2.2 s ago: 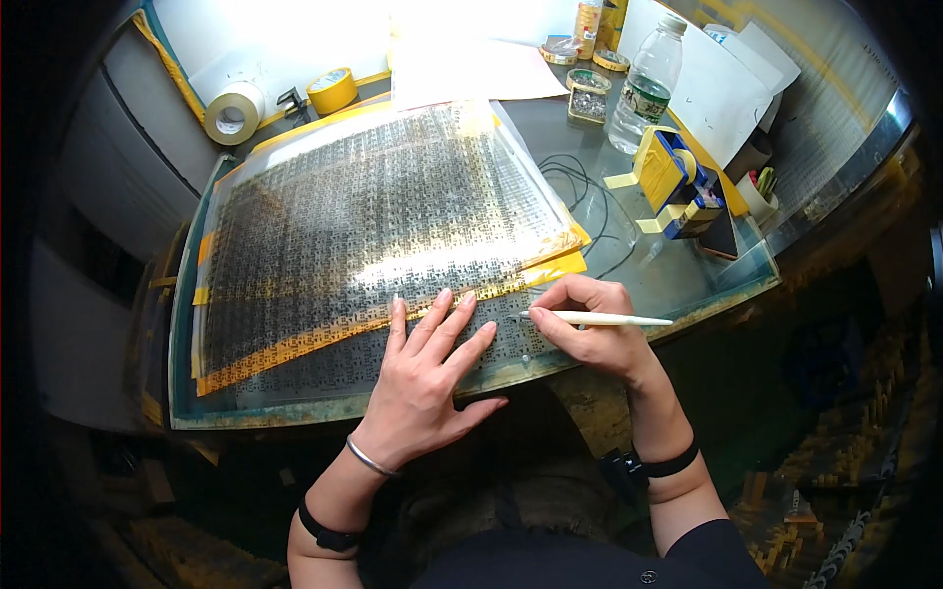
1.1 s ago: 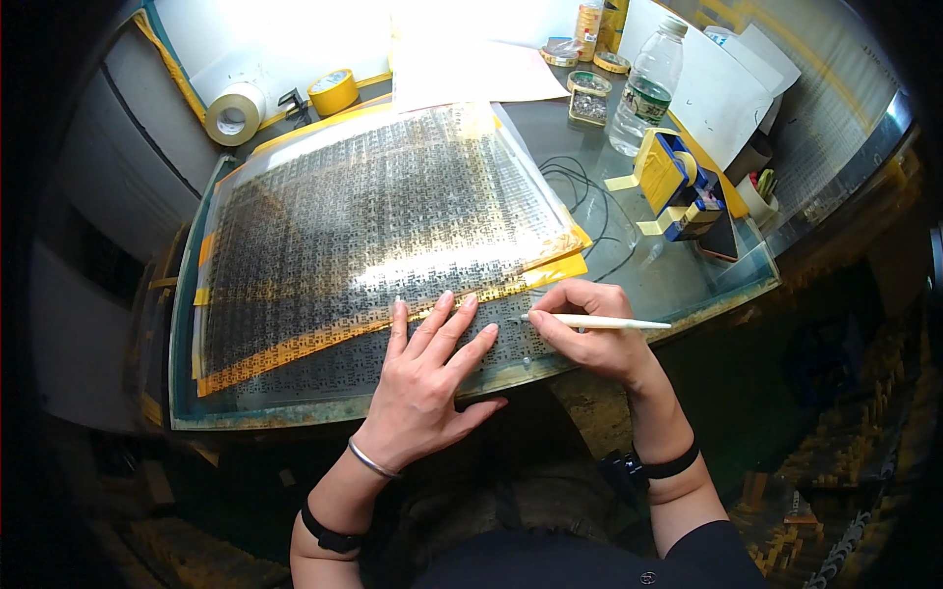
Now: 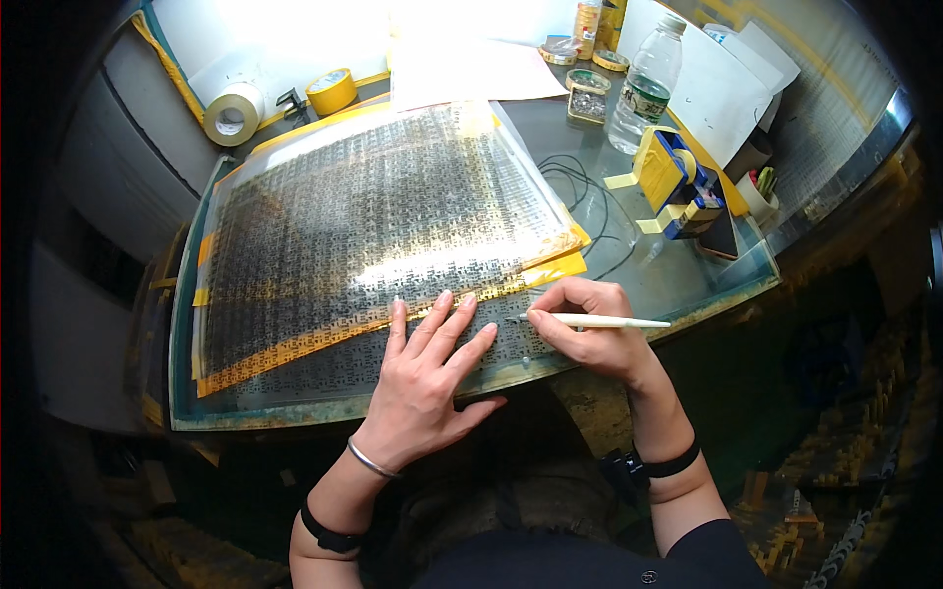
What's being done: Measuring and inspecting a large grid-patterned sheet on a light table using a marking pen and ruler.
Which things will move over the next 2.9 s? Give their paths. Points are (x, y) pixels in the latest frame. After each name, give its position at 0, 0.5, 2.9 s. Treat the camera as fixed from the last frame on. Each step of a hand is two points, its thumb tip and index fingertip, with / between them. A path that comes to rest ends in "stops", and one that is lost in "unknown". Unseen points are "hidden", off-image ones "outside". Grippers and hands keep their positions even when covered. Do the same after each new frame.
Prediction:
white pen-shaped craft knife: (598, 320) (600, 319) (618, 325)
right hand: (536, 316)/(542, 316) (537, 317)/(542, 314) (552, 321)/(564, 322)

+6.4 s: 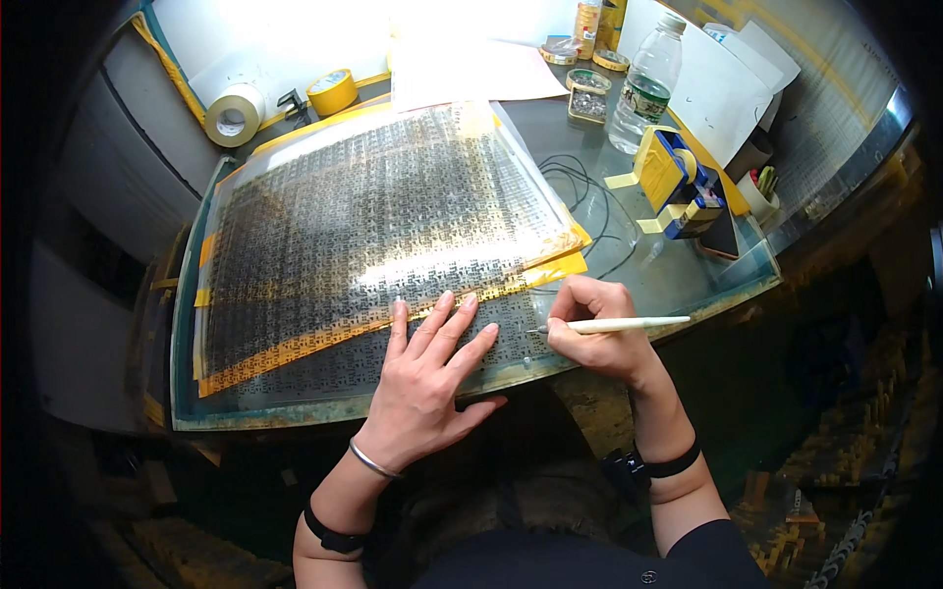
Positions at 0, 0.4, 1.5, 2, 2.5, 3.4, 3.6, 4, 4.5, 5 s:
transparent grid-patterned film sheet: (377, 261) (377, 261) (377, 261) (377, 261) (357, 265) stops
right hand: (550, 322)/(562, 322) (550, 323)/(563, 323) (554, 312)/(568, 315) (553, 312)/(566, 315) (539, 323)/(541, 321) stops

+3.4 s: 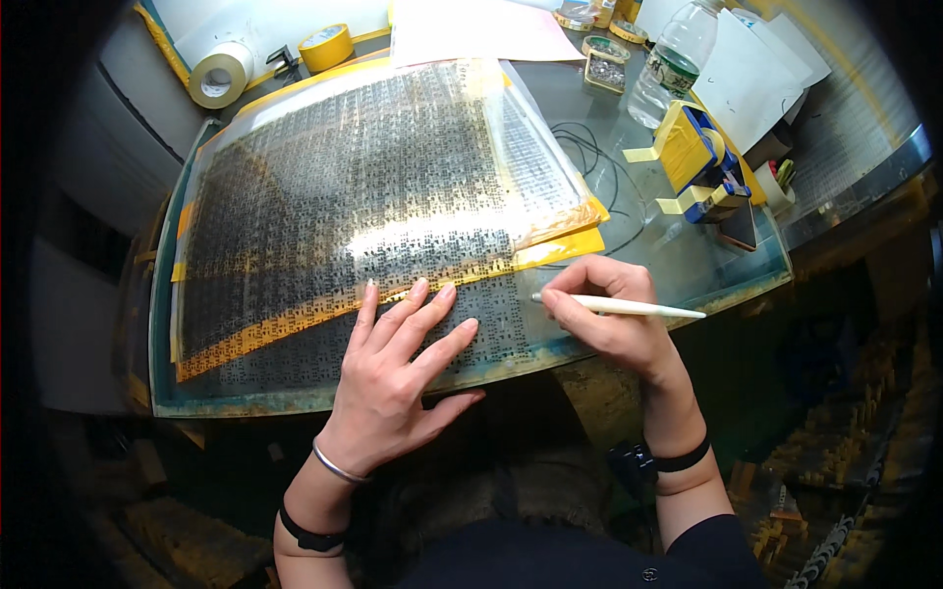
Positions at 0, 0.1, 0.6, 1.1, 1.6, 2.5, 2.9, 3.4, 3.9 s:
white pen-shaped craft knife: (619, 306) (618, 308) (618, 308) (617, 308) (614, 310) (626, 312) (485, 380) (757, 358) (757, 379)
transparent grid-patterned film sheet: (351, 236) (351, 236) (351, 236) (351, 236) (351, 236) (346, 237) (369, 242) (371, 247) (372, 231)

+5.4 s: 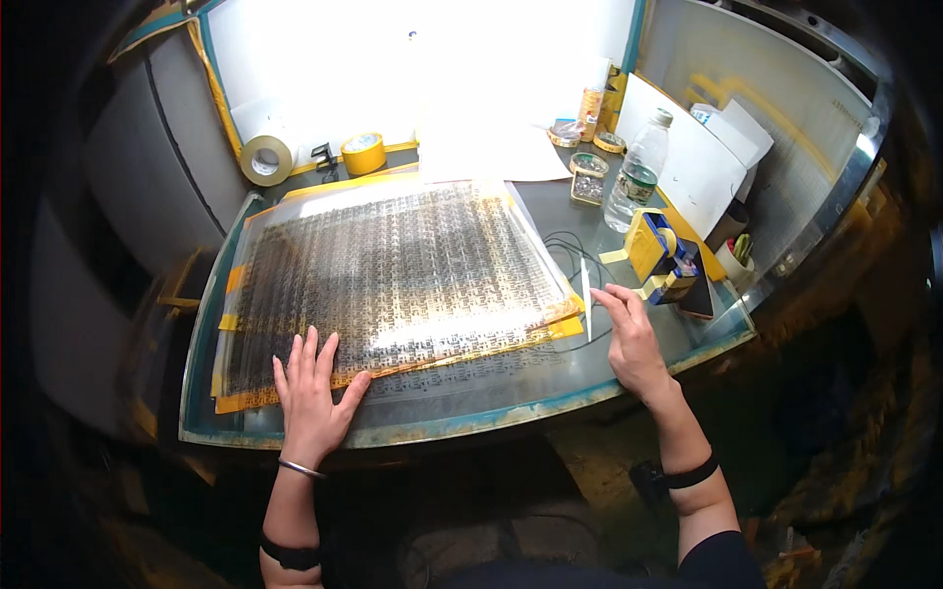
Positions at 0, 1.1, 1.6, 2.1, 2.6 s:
black smartphone: (695, 287) (695, 287) (695, 287) (695, 287) (696, 260)
left hand: (364, 378)/(331, 337) (306, 398)/(268, 345) (296, 385)/(248, 339) (232, 361)/(218, 358) (225, 365)/(211, 362)
right hand: (619, 327)/(599, 298) (610, 309)/(607, 301) (622, 309)/(620, 300) (701, 305)/(728, 296) (661, 288)/(699, 263)

